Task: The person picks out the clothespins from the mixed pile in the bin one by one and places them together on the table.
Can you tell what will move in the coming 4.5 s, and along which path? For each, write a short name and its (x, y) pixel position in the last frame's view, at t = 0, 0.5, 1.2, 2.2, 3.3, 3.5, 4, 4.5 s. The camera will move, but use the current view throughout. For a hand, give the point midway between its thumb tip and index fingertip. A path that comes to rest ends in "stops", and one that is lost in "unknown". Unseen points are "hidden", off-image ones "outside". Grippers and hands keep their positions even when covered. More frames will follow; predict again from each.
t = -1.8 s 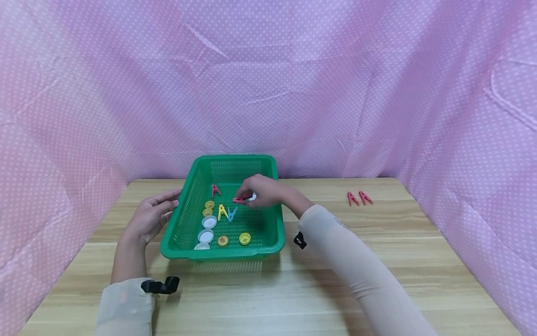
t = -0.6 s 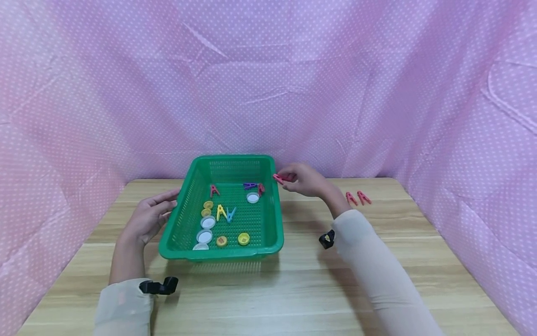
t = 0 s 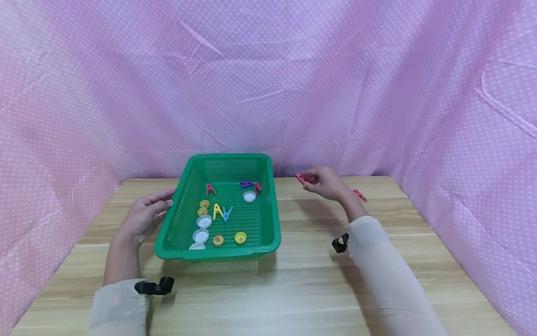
red clothespin: (301, 179) (319, 182) (332, 189) (332, 197) stops
right hand: (301, 183) (318, 186) (329, 192) (329, 204) (334, 205) (335, 204) (333, 189) (318, 185)

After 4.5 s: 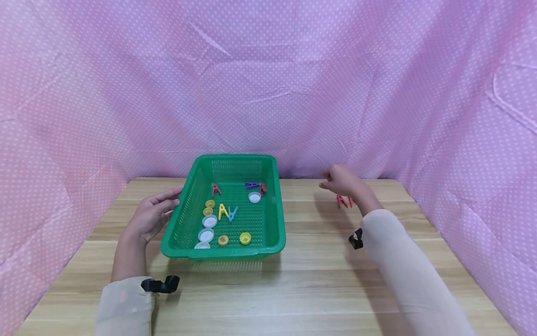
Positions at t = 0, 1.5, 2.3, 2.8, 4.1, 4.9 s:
right hand: (323, 187) (246, 197) (233, 216) (230, 217) (233, 220) (233, 224)

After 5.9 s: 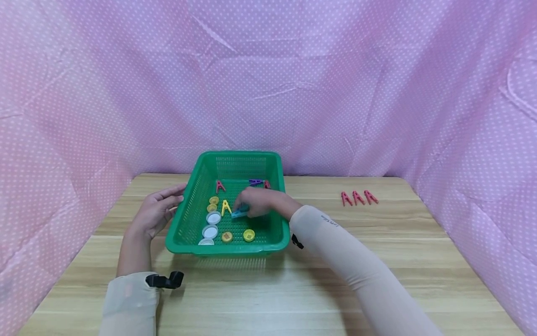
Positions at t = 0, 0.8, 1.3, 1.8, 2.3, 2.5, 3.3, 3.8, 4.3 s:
light blue clothespin: (239, 213) (241, 207) (247, 197) (254, 187) (262, 183) (267, 181) (292, 181) (309, 183) (323, 188)
right hand: (237, 216) (239, 209) (244, 200) (252, 190) (260, 186) (265, 184) (289, 185) (308, 186) (323, 191)

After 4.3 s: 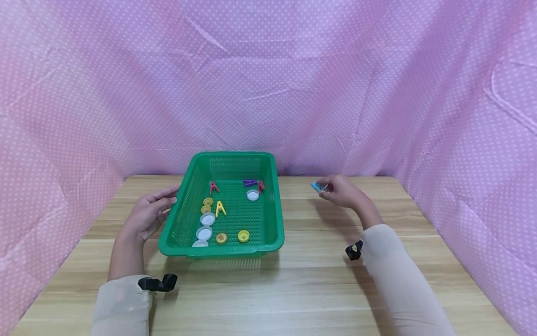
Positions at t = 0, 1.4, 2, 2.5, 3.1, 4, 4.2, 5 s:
light blue clothespin: (317, 188) (326, 199) stops
right hand: (317, 191) (324, 202) (324, 208) (325, 206) (326, 199) (294, 160) (278, 151) (239, 147)

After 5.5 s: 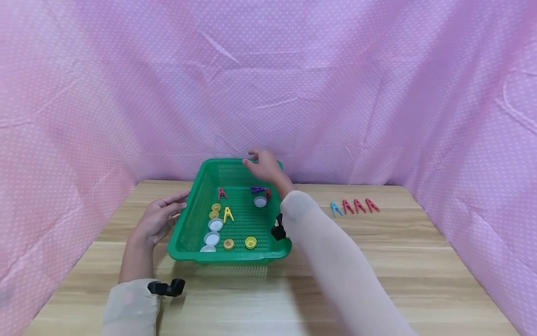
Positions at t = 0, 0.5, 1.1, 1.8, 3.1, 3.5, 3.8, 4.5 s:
purple clothespin: (257, 189) (257, 189) (256, 190) (246, 195) (238, 209) stops
red clothespin: (268, 193) (268, 193) (267, 193) (263, 198) (254, 204) stops
white bottle cap: (260, 201) (260, 201) (260, 201) (255, 202) (247, 210) stops
right hand: (242, 156) (248, 163) (248, 171) (237, 186) (225, 194) (217, 197) (215, 203) (218, 208)

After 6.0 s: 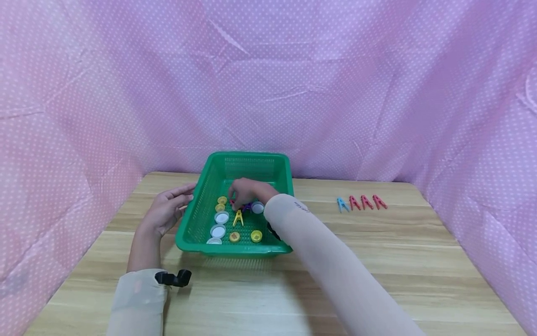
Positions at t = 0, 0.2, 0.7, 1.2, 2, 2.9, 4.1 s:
red clothespin: (232, 202) (233, 202) (231, 204) (232, 206) (227, 195) (220, 174) (257, 155)
right hand: (226, 205) (227, 207) (228, 207) (236, 208) (224, 198) (217, 177) (255, 157)

